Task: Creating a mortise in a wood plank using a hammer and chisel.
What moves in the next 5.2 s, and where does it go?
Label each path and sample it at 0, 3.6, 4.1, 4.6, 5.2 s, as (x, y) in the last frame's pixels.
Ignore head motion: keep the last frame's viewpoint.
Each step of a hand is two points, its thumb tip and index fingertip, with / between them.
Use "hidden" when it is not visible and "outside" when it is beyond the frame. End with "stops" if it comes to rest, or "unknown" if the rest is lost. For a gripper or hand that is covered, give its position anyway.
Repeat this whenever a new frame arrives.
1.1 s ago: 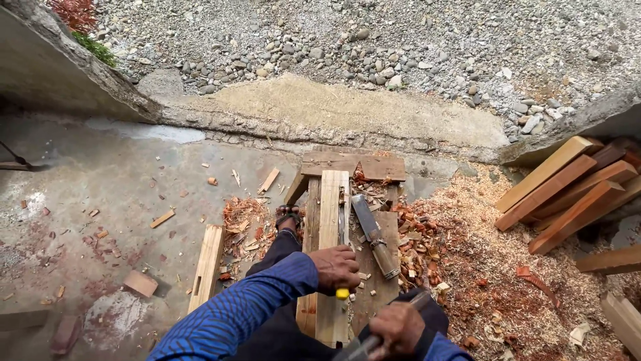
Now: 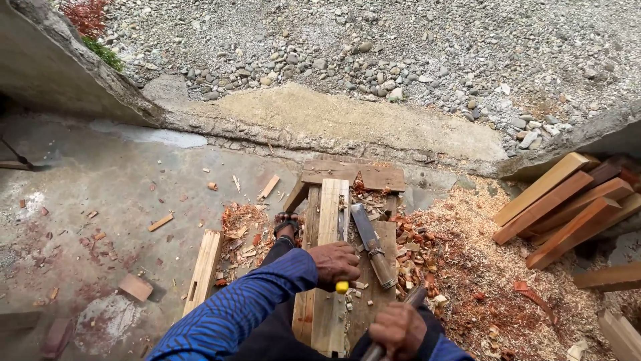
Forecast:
yellow-handled chisel: (343, 248) (365, 160) (358, 165) (372, 174) (366, 174)
claw hammer: (393, 329) hidden hidden (440, 303) (486, 171)
left hand: (346, 283)/(345, 275) (391, 169)/(370, 167) (383, 172)/(366, 172) (396, 186)/(381, 181) (392, 181)/(376, 178)

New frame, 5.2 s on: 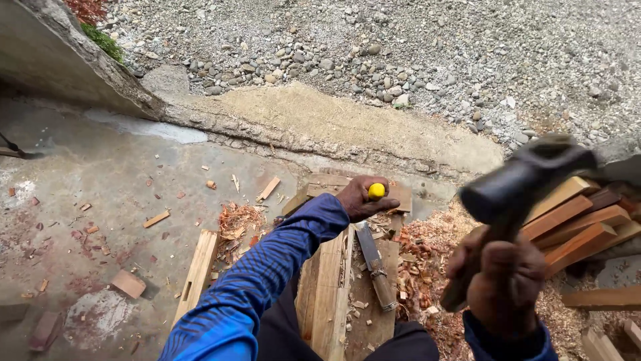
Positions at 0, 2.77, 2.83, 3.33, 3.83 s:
yellow-handled chisel: (372, 195) (316, 188) (319, 188) hidden hidden
claw hammer: (504, 221) (416, 308) (414, 293) (371, 213) (376, 212)
left hand: (398, 204)/(381, 199) (332, 171)/(324, 183) (337, 172)/(328, 185) (364, 193)/(354, 204) (372, 201)/(368, 202)
right hand: (486, 245)/(459, 243) (401, 326)/(404, 324) (405, 309)/(401, 316) (378, 230)/(389, 233) (382, 225)/(385, 224)

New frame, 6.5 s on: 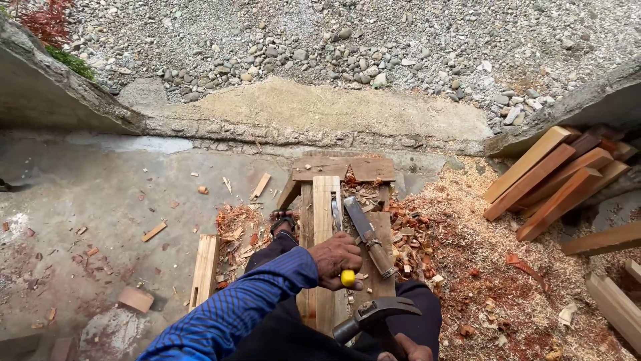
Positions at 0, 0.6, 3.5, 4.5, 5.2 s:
yellow-handled chisel: (342, 241) (338, 235) (340, 243) (336, 236) (337, 226)
claw hammer: (384, 331) (371, 312) hidden (373, 296) (375, 277)
left hand: (359, 288)/(344, 271) (349, 276)/(346, 266) (365, 284)/(347, 272) (352, 280)/(346, 269) (352, 266)/(346, 257)
right hand: (383, 349)/(388, 343) (363, 323)/(378, 319) unknown

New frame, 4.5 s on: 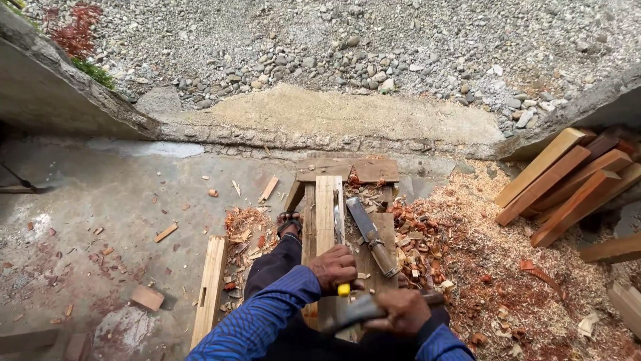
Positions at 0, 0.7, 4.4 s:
yellow-handled chisel: (340, 247) (342, 237) (346, 165)
claw hammer: (379, 308) (381, 289) hidden
left hand: (356, 291)/(350, 280) (357, 276)/(351, 268) (372, 167)/(357, 172)
right hand: (367, 328)/(384, 319) (368, 312)/(385, 302) unknown

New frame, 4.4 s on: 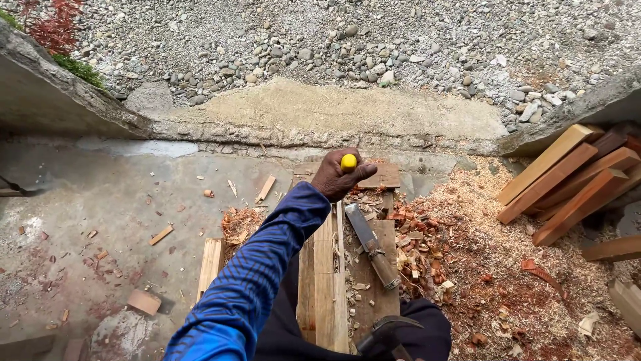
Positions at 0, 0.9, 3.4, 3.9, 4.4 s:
yellow-handled chisel: (347, 166) hidden (318, 180) (338, 261) (336, 255)
left hand: (374, 169)/(359, 174) (358, 175)/(351, 175) (347, 178)/(333, 184) (360, 311)/(352, 300) (347, 296)/(344, 284)

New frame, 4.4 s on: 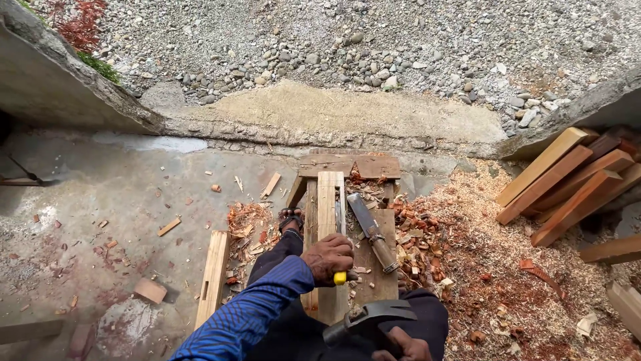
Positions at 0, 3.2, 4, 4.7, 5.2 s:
yellow-handled chisel: (340, 239) (353, 153) (357, 180) (353, 201) (356, 192)
claw hammer: hidden hidden hidden (408, 270) (410, 312)
left hand: (350, 279)/(347, 267) (381, 157)/(366, 160) (381, 191)/(368, 185) (384, 193)/(363, 192) (371, 196)/(348, 194)

